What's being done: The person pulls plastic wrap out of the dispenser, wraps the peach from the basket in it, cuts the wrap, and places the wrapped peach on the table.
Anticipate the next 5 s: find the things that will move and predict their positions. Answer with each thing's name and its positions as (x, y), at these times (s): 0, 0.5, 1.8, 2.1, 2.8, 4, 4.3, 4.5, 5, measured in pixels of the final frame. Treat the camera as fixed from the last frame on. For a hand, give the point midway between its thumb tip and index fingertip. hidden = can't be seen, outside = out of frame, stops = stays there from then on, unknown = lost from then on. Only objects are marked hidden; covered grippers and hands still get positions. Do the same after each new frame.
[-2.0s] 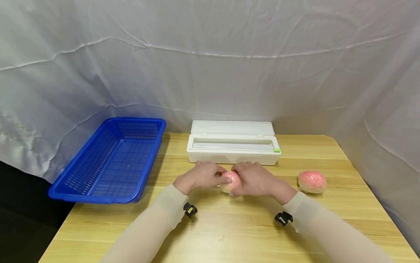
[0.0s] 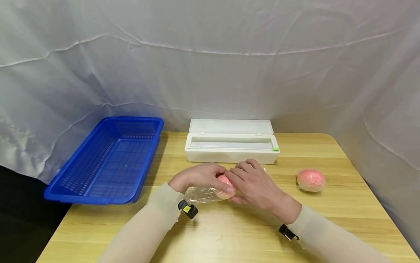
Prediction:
pink and yellow peach: (224, 186) (214, 175) (215, 177) (214, 178) (216, 175) (227, 175) (232, 178) stops
sheet of clear plastic wrap: (210, 193) (219, 175) (224, 176) (224, 176) (221, 174) (230, 172) (230, 177) stops
left hand: (234, 187) (219, 174) (222, 176) (221, 177) (220, 172) (233, 176) (235, 178) stops
right hand: (228, 187) (260, 151) (256, 156) (248, 153) (252, 149) (231, 161) (237, 158) stops

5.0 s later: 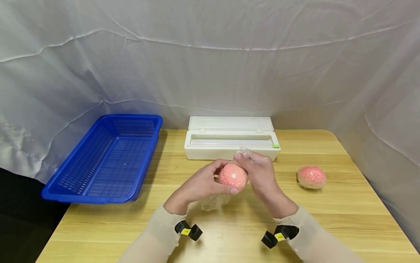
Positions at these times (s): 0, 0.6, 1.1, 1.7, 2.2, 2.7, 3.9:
pink and yellow peach: (233, 178) (230, 179) (235, 185) (237, 182) (237, 181) (236, 182) (239, 188)
sheet of clear plastic wrap: (232, 178) (238, 171) (241, 176) (243, 176) (243, 174) (242, 173) (243, 181)
left hand: (236, 178) (232, 180) (236, 186) (239, 183) (238, 182) (237, 183) (242, 189)
right hand: (237, 158) (252, 154) (247, 160) (247, 161) (248, 161) (249, 160) (243, 167)

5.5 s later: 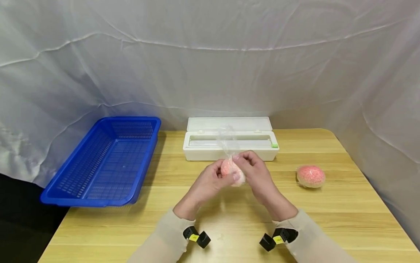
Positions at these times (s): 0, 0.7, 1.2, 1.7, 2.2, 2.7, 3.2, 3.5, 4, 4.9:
pink and yellow peach: (232, 172) (230, 176) (227, 174) (224, 167) (221, 165) (219, 163) (222, 165) (226, 160) (229, 160) (230, 157)
sheet of clear plastic wrap: (230, 159) (227, 161) (224, 160) (222, 158) (220, 158) (218, 157) (218, 156) (224, 154) (222, 151) (233, 146)
left hand: (238, 170) (232, 165) (229, 159) (230, 160) (224, 157) (221, 155) (223, 157) (229, 162) (227, 160) (220, 152)
right hand: (236, 159) (235, 161) (230, 159) (227, 160) (224, 162) (224, 160) (224, 162) (230, 160) (236, 156) (240, 155)

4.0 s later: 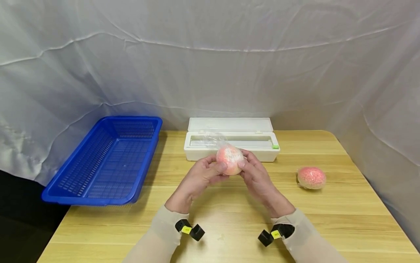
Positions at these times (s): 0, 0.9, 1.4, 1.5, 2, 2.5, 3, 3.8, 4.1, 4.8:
pink and yellow peach: (230, 160) (231, 157) (224, 163) (224, 165) (223, 168) (224, 168) (228, 176) (228, 171) (231, 174) (232, 174)
sheet of clear plastic wrap: (223, 151) (234, 146) (230, 149) (233, 149) (236, 153) (241, 158) (244, 164) (243, 160) (243, 160) (241, 166)
left hand: (228, 160) (221, 152) (225, 161) (225, 163) (225, 167) (226, 169) (232, 171) (232, 168) (234, 170) (236, 171)
right hand: (237, 157) (241, 155) (252, 144) (256, 140) (260, 139) (261, 142) (260, 143) (251, 144) (254, 143) (239, 152)

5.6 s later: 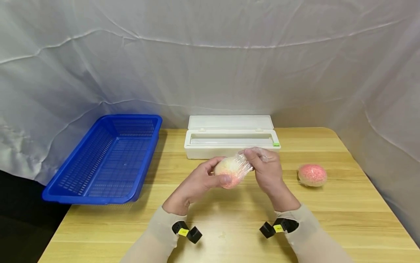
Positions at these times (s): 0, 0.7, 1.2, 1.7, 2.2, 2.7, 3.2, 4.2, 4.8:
sheet of clear plastic wrap: (241, 165) (238, 170) (238, 174) (238, 173) (232, 170) (227, 172) (226, 174) (225, 174) (226, 170)
left hand: (233, 169) (233, 175) (230, 172) (228, 167) (237, 170) (234, 165) (226, 159) (226, 156) (227, 159)
right hand: (244, 151) (240, 155) (240, 162) (236, 164) (234, 161) (232, 161) (230, 160) (230, 164) (230, 164)

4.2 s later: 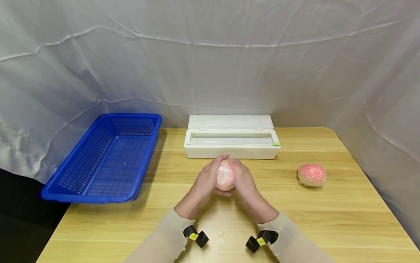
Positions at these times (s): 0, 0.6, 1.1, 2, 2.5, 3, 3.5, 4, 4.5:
pink and yellow peach: (225, 175) (226, 171) (228, 171) (224, 171) (224, 166) (224, 167) (224, 168) (218, 168) (221, 168)
sheet of clear plastic wrap: (225, 174) (226, 170) (228, 169) (224, 169) (223, 165) (224, 166) (224, 168) (218, 168) (221, 168)
left hand: (226, 155) (227, 159) (228, 156) (223, 159) (220, 154) (224, 155) (222, 156) (218, 154) (218, 153)
right hand: (230, 164) (230, 163) (234, 163) (226, 164) (224, 164) (228, 162) (224, 161) (220, 162) (220, 170)

